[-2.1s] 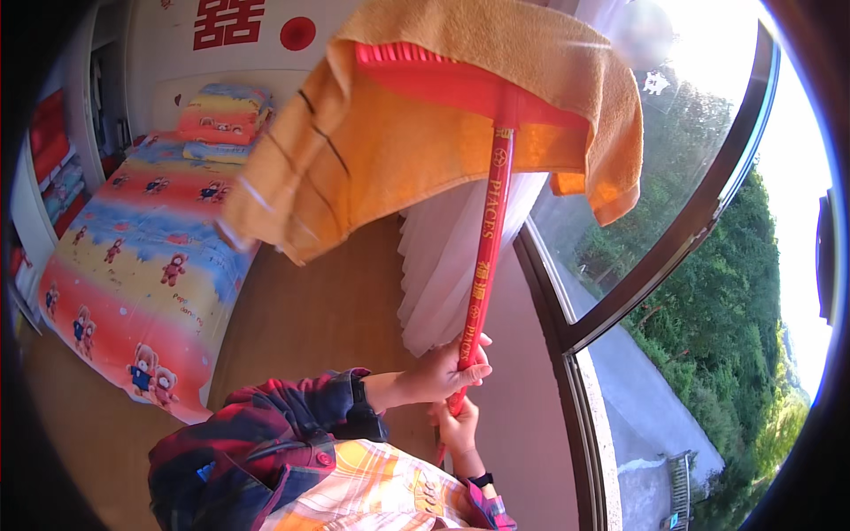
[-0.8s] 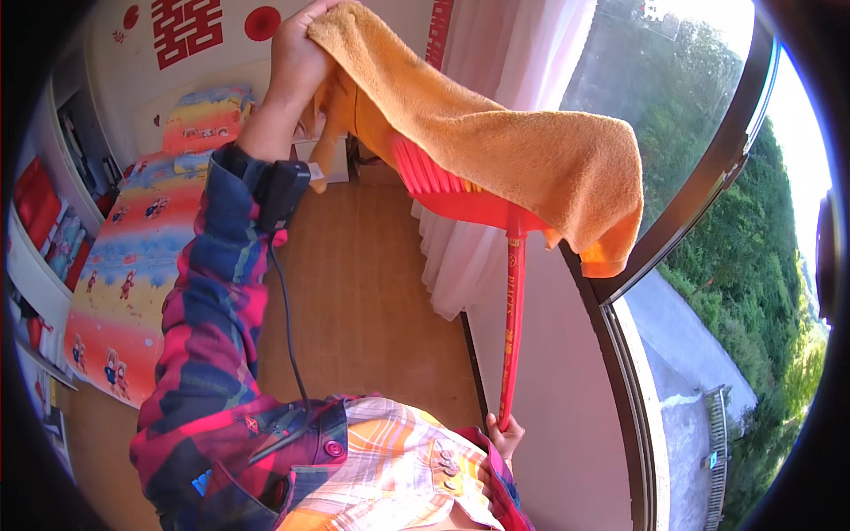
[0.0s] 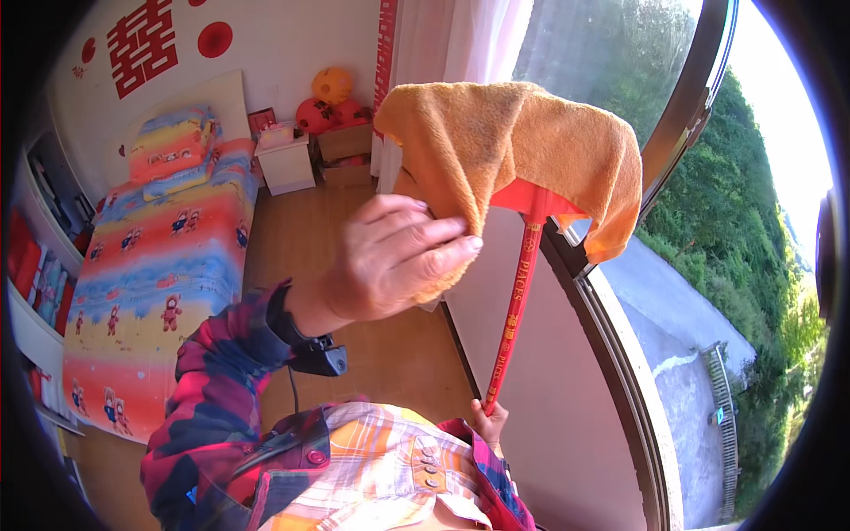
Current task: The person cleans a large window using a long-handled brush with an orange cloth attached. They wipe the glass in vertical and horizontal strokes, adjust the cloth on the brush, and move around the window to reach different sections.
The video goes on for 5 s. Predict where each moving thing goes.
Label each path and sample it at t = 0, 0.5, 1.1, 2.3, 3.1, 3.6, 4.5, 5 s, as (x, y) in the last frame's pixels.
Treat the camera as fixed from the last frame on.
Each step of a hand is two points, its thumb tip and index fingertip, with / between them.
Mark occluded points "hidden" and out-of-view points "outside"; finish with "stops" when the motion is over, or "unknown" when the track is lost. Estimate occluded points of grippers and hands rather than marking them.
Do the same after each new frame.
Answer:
red long-handled brush: (523, 279) (526, 276) (609, 240) (711, 220) (619, 99) (642, 50) outside (636, 6)
orange striped cloth: (498, 146) (498, 146) (570, 87) (660, 95) outside outside hidden hidden
pink sheer curtain with red trim: (452, 53) (452, 53) (452, 53) (442, 69) outside outside outside outside
left hand: (451, 266)/(474, 240) (464, 292)/(489, 263) (380, 264)/(384, 245) (482, 58)/(469, 41) (423, 20)/(408, 9) (442, 28)/(429, 21) (499, 42)/(486, 23) (518, 66)/(539, 51)
right hand: (475, 401)/(480, 413) (476, 405)/(476, 415) (497, 358)/(494, 368) (557, 281)/(551, 293) (502, 188)/(501, 198) (525, 160)/(521, 173) (596, 55)/(588, 83) (566, 103)/(556, 122)

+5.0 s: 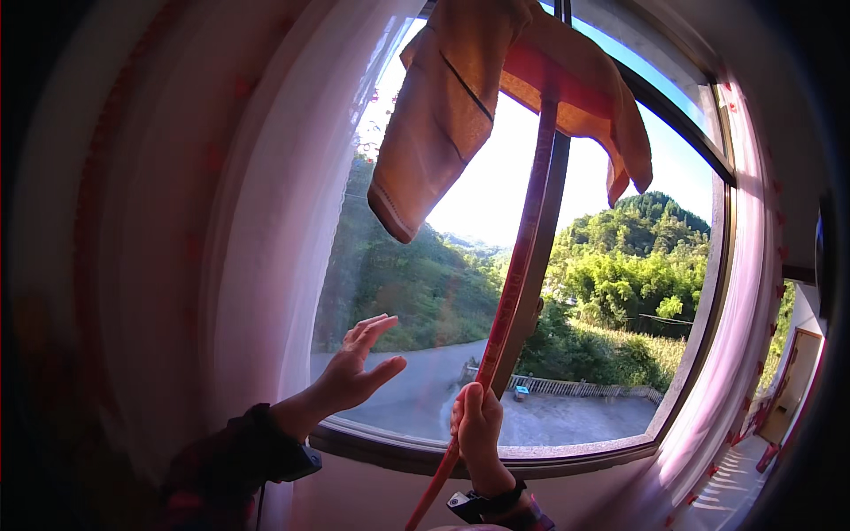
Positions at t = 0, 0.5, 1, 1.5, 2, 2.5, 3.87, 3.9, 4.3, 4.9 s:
red long-handled brush: (522, 252) (547, 248) (525, 261) (469, 262) (482, 269) (433, 236) (304, 178) (300, 168) (262, 167) (286, 112)
orange striped cloth: (491, 66) (484, 92) (474, 98) (438, 92) (451, 109) (412, 61) (297, 34) (291, 32) (242, 34) outside
pink sheer curtain with red trim: (259, 226) (226, 201) (175, 188) (129, 187) (126, 200) (130, 180) (81, 182) stops
left hand: (404, 365)/(392, 322) (308, 238)/(298, 182) (224, 173)/(220, 149) (100, 133)/(99, 126) (108, 152)/(94, 134) (133, 143)/(125, 132) (148, 234)/(161, 213) (154, 250)/(178, 234) (230, 214)/(248, 230) (273, 94)/(298, 117)
right hand: (476, 382)/(461, 400) (504, 400)/(490, 417) (452, 416)/(441, 436) (367, 426)/(356, 444) (380, 413)/(370, 434) (335, 410)/(327, 432) (254, 311)/(249, 333) (252, 301)/(247, 324) (240, 275)/(231, 290) (226, 410)/(242, 403)

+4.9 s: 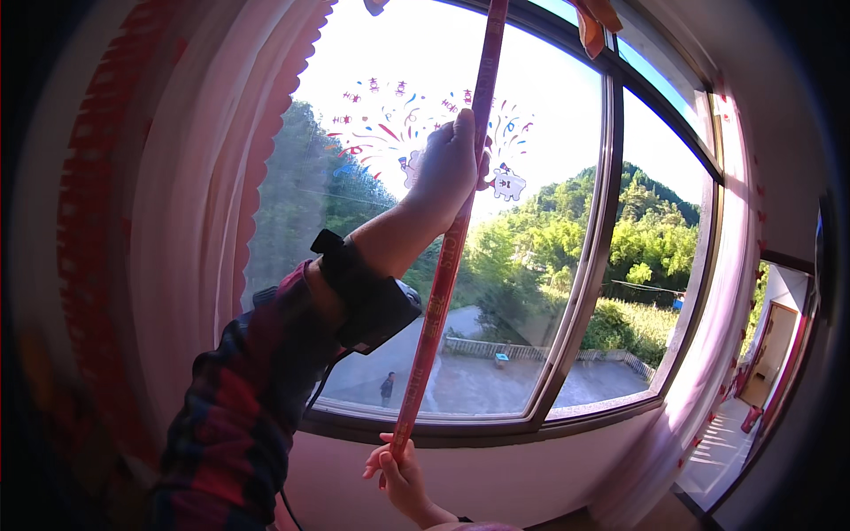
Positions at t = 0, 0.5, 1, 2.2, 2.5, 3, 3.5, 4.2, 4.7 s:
red long-handled brush: (478, 133) (505, 136) (464, 77) outside (433, 19) outside outside (362, 10) outside
orange striped cloth: (594, 20) outside outside outside outside outside outside outside outside
pink sheer curtain with red trim: (193, 199) (193, 199) (125, 199) (108, 180) (101, 177) (109, 181) (62, 176) (73, 154) (120, 168)
left hand: (469, 108)/(488, 141) (446, 189)/(442, 177) (182, 139)/(155, 121) (197, 169)/(170, 134) (196, 173)/(168, 136) (219, 189)/(184, 130) (151, 139)/(145, 109) (162, 160)/(151, 117) (223, 205)/(216, 164)
right hand: (386, 454)/(383, 438) (463, 386)/(480, 361) (502, 253)/(508, 229) (442, 56)/(452, 32) (538, 167)/(542, 126) (434, 9)/outside outside (417, 136)/(433, 98) outside

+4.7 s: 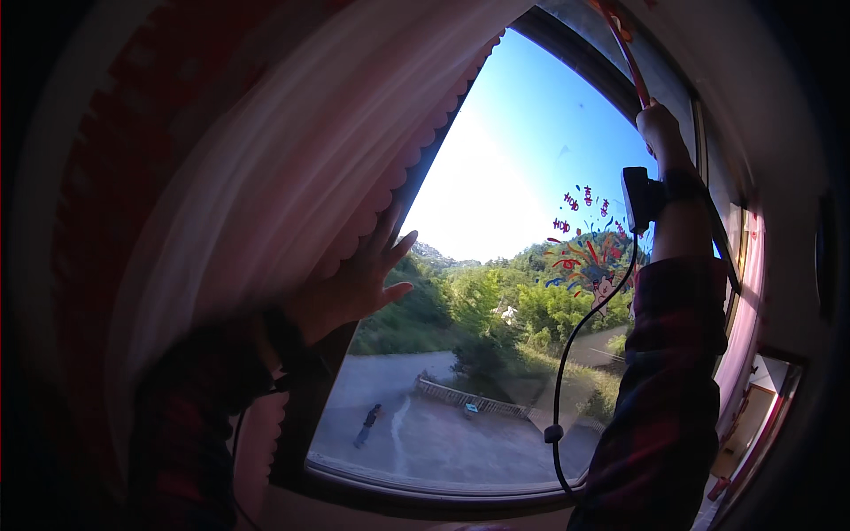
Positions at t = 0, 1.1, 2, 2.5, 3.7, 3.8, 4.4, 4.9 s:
red long-handled brush: (630, 60) (698, 139) (721, 211) (698, 181) (723, 216) (723, 219) (703, 146) (728, 194)
orange striped cloth: (608, 13) (660, 63) (658, 92) (638, 67) (684, 115) (684, 118) (685, 91) (697, 118)
pink sheer curtain with red trim: (286, 186) (296, 237) (291, 236) (290, 227) (295, 226) (297, 227) (291, 252) (326, 256)
left hand: (410, 285)/(420, 228) (417, 275)/(414, 216) (412, 275)/(405, 215) (417, 277)/(407, 217) (416, 277)/(410, 219) (414, 277)/(410, 220) (409, 291)/(406, 236) (409, 285)/(409, 237)
right hand: (652, 108)/(653, 100) (720, 207)/(716, 196) (736, 355)/(747, 326) (730, 319)/(732, 293) (735, 304)/(742, 285) (732, 311)/(739, 291) (713, 192)/(717, 183) (741, 262)/(744, 252)

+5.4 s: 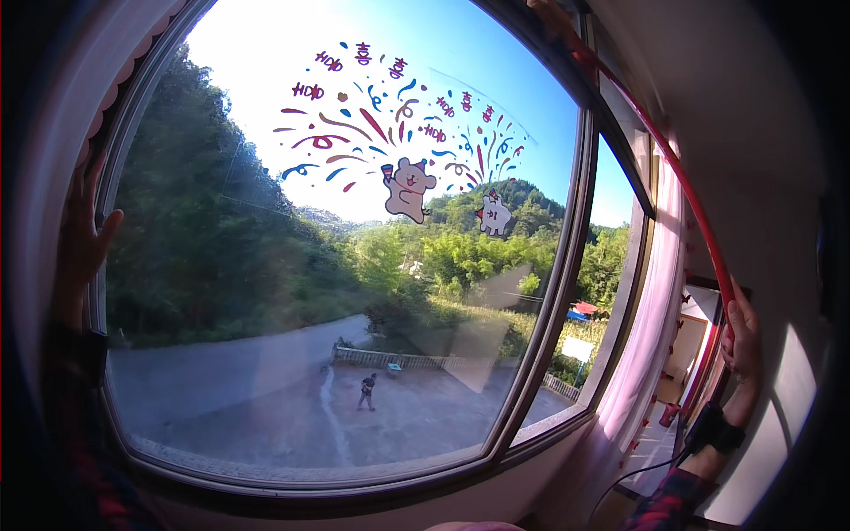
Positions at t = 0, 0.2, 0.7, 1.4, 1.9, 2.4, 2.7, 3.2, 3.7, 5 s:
red long-handled brush: (671, 157) (665, 148) (601, 49) (651, 151) (589, 43) (622, 98) (642, 147) (622, 115) (581, 43) outside
orange striped cloth: (558, 24) (552, 22) outside (558, 26) outside outside outside outside outside outside
pink sheer curtain with red trim: (53, 159) (53, 161) (50, 194) (48, 162) (43, 192) (45, 199) (39, 184) (36, 190) (35, 184) (34, 199)
left hand: (111, 206)/(100, 155) (115, 204)/(99, 154) (119, 210)/(97, 158) (108, 198)/(95, 151) (118, 209)/(101, 155) (123, 204)/(107, 152) (118, 202)/(104, 151) (123, 207)/(106, 152) (130, 213)/(109, 152) (133, 214)/(109, 152)
right hand: (734, 298)/(728, 278) (732, 277)/(727, 259) (634, 110)/(631, 121) (696, 269)/(693, 249) (622, 109)/(621, 102) (656, 234)/(664, 203) (684, 322)/(694, 279) (668, 334)/(685, 274) (657, 264)/(673, 200) (571, 44)/(586, 30)

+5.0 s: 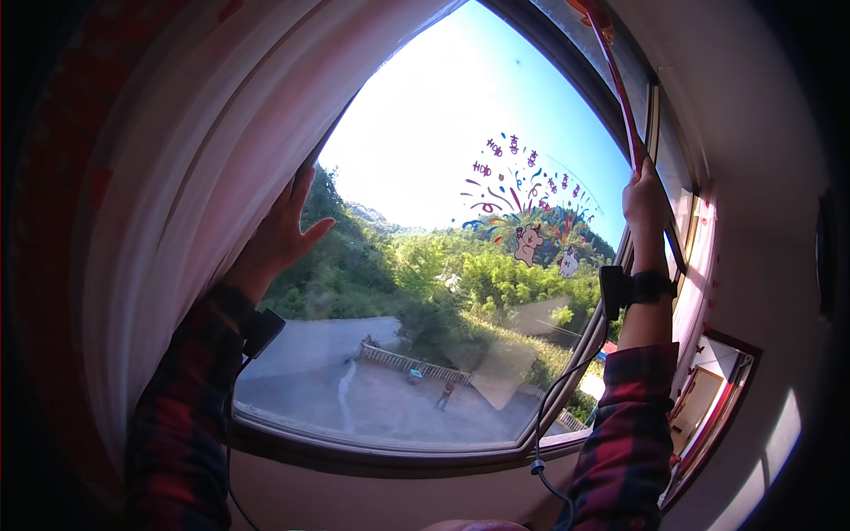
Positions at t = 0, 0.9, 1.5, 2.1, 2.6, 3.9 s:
red long-handled brush: (619, 86) (658, 230) (578, 264) (489, 292) (499, 339) (415, 311)
orange striped cloth: (592, 13) (662, 101) (640, 120) (445, 101) (530, 226) (433, 160)
pink sheer curtain with red trim: (206, 179) (203, 195) (265, 249) stops
left hand: (326, 221)/(309, 166) (320, 215)/(309, 167) (398, 289)/(382, 224) (470, 432)/(467, 403) (490, 409)/(486, 408) (422, 398)/(410, 409)
right hand: (639, 172)/(651, 158) (600, 394)/(621, 379) (459, 502)/(454, 504) (392, 515)/(389, 519) (377, 522)/(376, 529) (373, 530)/outside

